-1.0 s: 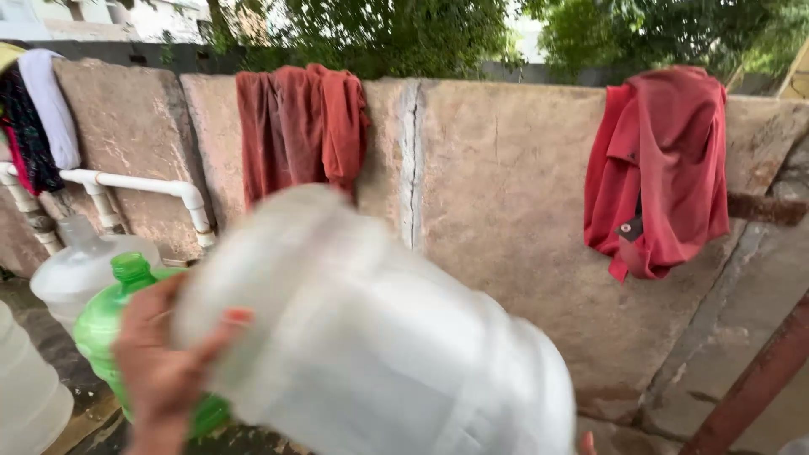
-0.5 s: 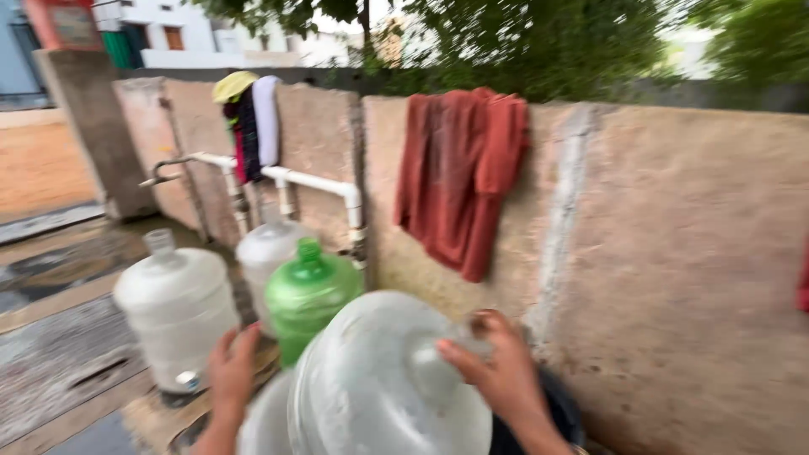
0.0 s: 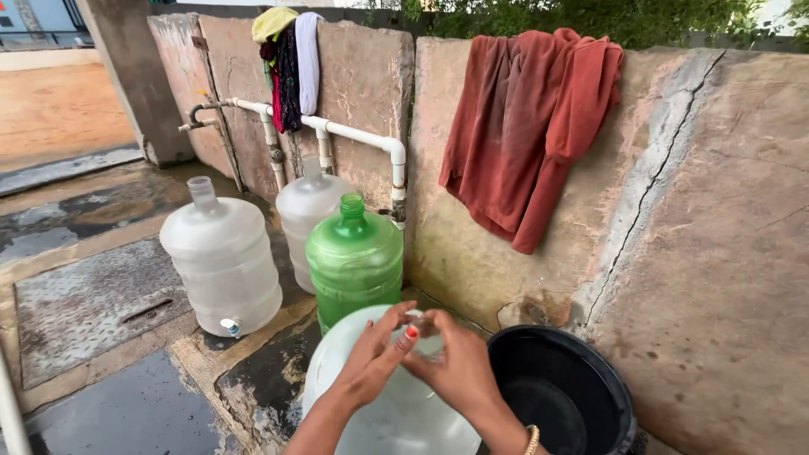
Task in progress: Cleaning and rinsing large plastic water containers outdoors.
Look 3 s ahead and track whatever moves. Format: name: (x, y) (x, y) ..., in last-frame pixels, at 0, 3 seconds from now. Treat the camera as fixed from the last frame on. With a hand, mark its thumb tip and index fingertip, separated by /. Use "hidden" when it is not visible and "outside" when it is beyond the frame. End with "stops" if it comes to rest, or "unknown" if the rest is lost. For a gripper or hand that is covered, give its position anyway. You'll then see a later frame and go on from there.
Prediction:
large clear plastic water jug: (389, 392) (379, 427)
left hand: (417, 336)/(415, 303) (415, 394)/(403, 354)
right hand: (403, 356)/(423, 322) (509, 448)/outside

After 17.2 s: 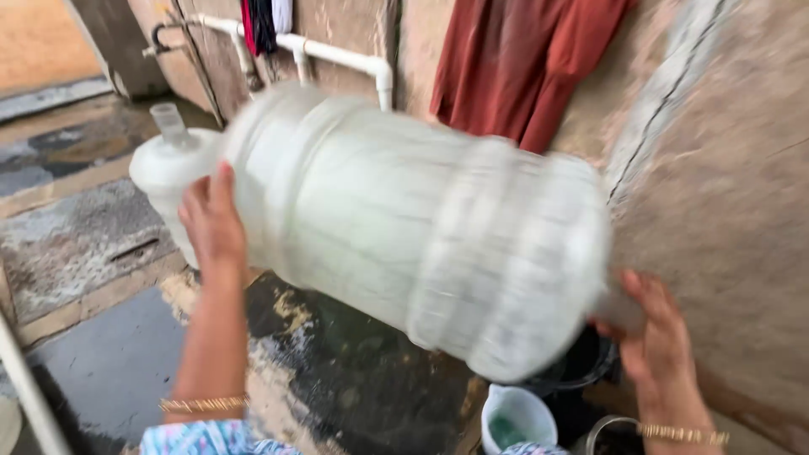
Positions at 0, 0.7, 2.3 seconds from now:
large clear plastic water jug: (411, 234) (393, 374) (380, 377)
left hand: (236, 168)/(222, 172) (424, 353)/(423, 288) (406, 320)/(390, 290)
right hand: (638, 281)/(619, 281) (421, 352)/(436, 298) unknown

